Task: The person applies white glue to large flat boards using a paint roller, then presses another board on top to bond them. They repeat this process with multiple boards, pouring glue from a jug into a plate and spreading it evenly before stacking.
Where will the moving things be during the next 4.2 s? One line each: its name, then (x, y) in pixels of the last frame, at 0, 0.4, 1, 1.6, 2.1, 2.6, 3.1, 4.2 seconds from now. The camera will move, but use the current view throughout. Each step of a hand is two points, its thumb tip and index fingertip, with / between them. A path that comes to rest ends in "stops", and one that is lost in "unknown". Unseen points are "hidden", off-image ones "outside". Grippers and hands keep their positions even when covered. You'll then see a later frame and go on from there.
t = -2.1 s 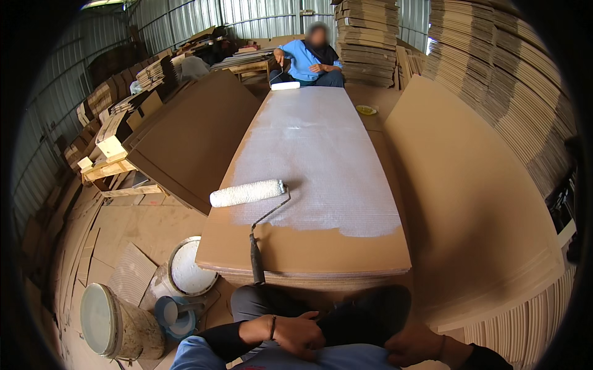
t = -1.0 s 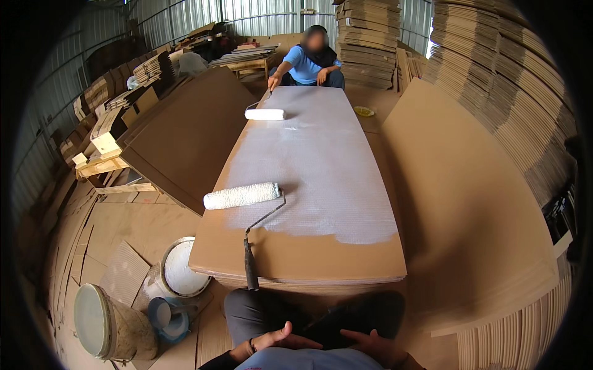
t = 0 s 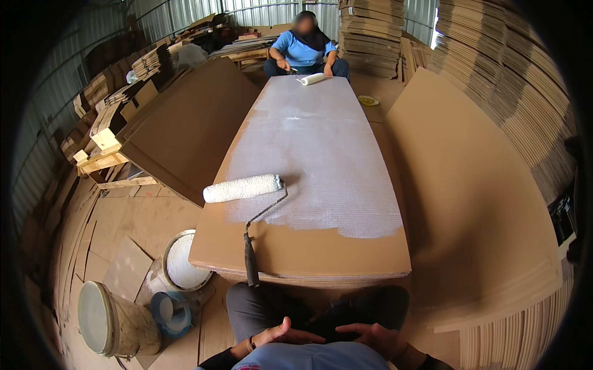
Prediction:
white paint roller with black handle: (244, 188) (244, 188) (244, 188) (244, 188) (244, 188) (238, 186) (259, 123) (226, 234)
left hand: (284, 316)/(320, 342) (286, 319)/(323, 342) (304, 315)/(333, 344) (322, 326)/(339, 347) (310, 326)/(332, 342) (290, 313)/(309, 334) (285, 303)/(305, 324) (289, 327)/(310, 348)
right hand: (378, 324)/(339, 335) (367, 325)/(332, 344) (364, 323)/(339, 349) (289, 308)/(280, 281) (263, 295)/(249, 275) (244, 262)/(240, 254) (243, 153)/(240, 147) (226, 314)/(225, 303)

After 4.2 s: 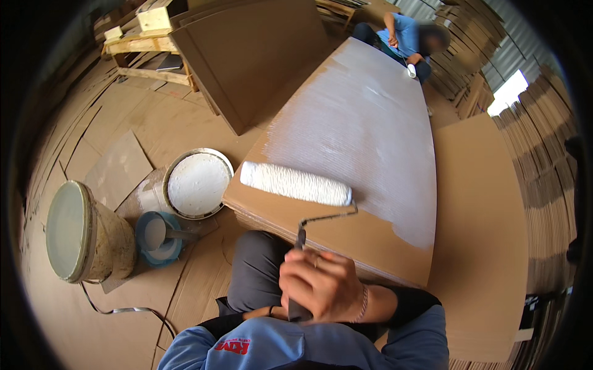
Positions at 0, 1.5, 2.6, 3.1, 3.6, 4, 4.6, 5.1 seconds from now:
white paint roller with black handle: (296, 184) (404, 217) (422, 222) (426, 153) (427, 171) (428, 220) (427, 255) (427, 264)
right hand: (285, 290)/(292, 278) (445, 288)/(452, 280) (447, 291)/(456, 286) (437, 188)/(444, 184) (441, 223)/(449, 217) (430, 287)/(442, 284) (430, 325)/(442, 321) (433, 333)/(445, 328)

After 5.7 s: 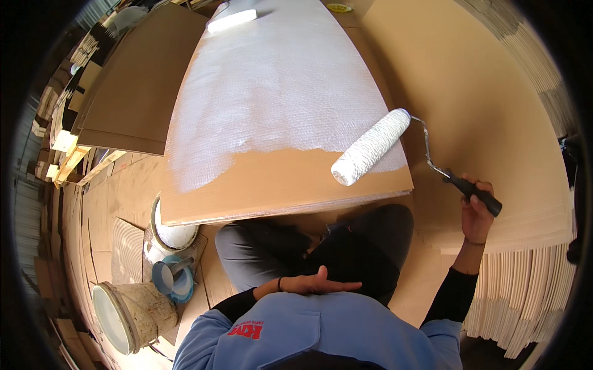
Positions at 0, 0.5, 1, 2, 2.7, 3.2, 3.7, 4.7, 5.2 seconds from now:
white paint roller with black handle: (372, 146) (268, 76) (310, 145) (275, 113) (199, 156) (169, 187) (141, 188) (143, 159) (201, 157)
left hand: (322, 268)/(357, 283) (291, 257)/(338, 269) (320, 264)/(366, 274) (206, 294)/(265, 284) (245, 280)/(220, 286) (255, 272)/(225, 285) (256, 270)/(226, 284) (254, 272)/(224, 284) (246, 283)/(221, 285)
right hand: (470, 197)/(475, 179) (307, 101)/(311, 88) (420, 188)/(426, 170) (368, 145)/(368, 128) (249, 198)/(238, 183) (207, 231)/(185, 215) (170, 225)/(166, 207) (186, 191)/(175, 180) (298, 101)/(294, 95)

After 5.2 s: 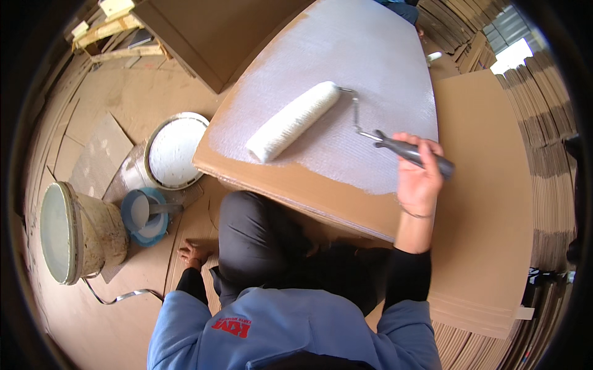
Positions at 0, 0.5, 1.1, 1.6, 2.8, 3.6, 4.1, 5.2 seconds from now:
white paint roller with black handle: (294, 121) (385, 189) (222, 152) (276, 150) (416, 215) (444, 220) (445, 153) (400, 131)
left hand: (212, 252)/(183, 241) (215, 263)/(211, 259) (195, 263)/(190, 261) (187, 257)/(182, 256) (183, 248)/(183, 252) (203, 220)/(196, 212) (236, 222)/(218, 209) (244, 227)/(223, 213)
right hand: (424, 152)/(423, 144) (490, 199)/(487, 203) (354, 100)/(352, 103) (408, 139)/(406, 145) (497, 199)/(493, 203) (502, 250)/(498, 251) (466, 208)/(469, 207) (463, 198)/(471, 192)

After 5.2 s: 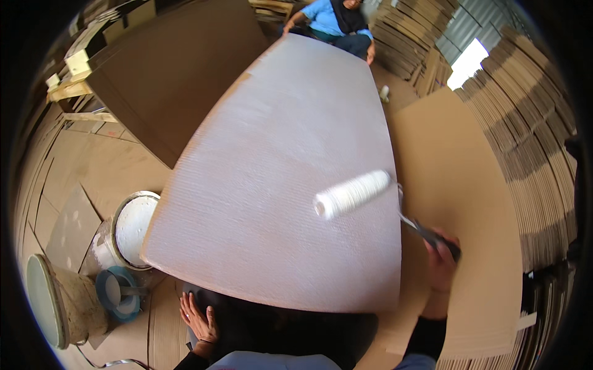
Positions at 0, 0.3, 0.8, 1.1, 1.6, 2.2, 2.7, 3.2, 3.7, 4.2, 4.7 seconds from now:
white paint roller with black handle: (353, 193) (287, 84) (230, 183) (254, 90) (255, 79) (178, 192) (130, 288) (71, 265) (129, 235) (142, 252) (142, 252)
left hand: (210, 307)/(189, 294) (211, 307)/(191, 295) (216, 310)/(197, 295) (215, 310)/(196, 297) (215, 313)/(200, 300) (214, 308)/(197, 293) (191, 308)/(175, 300) (200, 338)/(164, 330) (202, 341)/(167, 331) (191, 341)/(157, 331) (158, 330)/(149, 328)
right hand: (432, 248)/(440, 240) (306, 101)/(315, 93) (259, 277)/(257, 258) (250, 120)/(253, 108) (248, 99)/(252, 89) (176, 276)/(175, 265) (146, 350)/(141, 344) (50, 234)/(52, 223) (125, 250)/(122, 235) (250, 360)/(241, 345) outside

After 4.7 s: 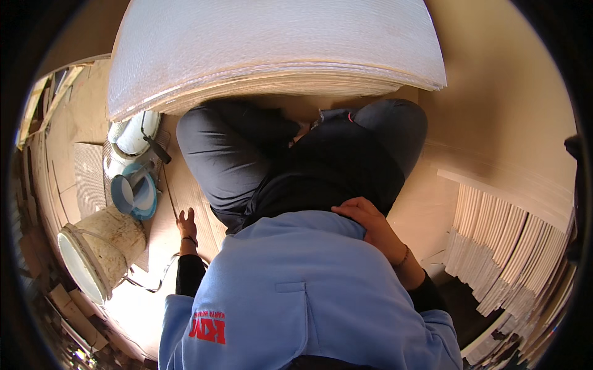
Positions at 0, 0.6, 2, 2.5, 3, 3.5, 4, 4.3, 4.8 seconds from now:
left hand: (189, 208)/(184, 212) (187, 205)/(182, 208) (206, 193)/(206, 193) (158, 181)/(168, 180) (99, 84)/(97, 88) (90, 81)/(95, 90) (84, 83)/(92, 90) (83, 74)/(84, 83) (75, 71)/(80, 81)
right hand: (339, 245)/(336, 210) (345, 241)/(341, 216) (371, 162)/(348, 201) (469, 89)/(433, 91) (430, 47)/(432, 54) (468, 30)/(471, 24) (452, 70)/(450, 62) (428, 67)/(434, 61) (423, 59)/(428, 56)

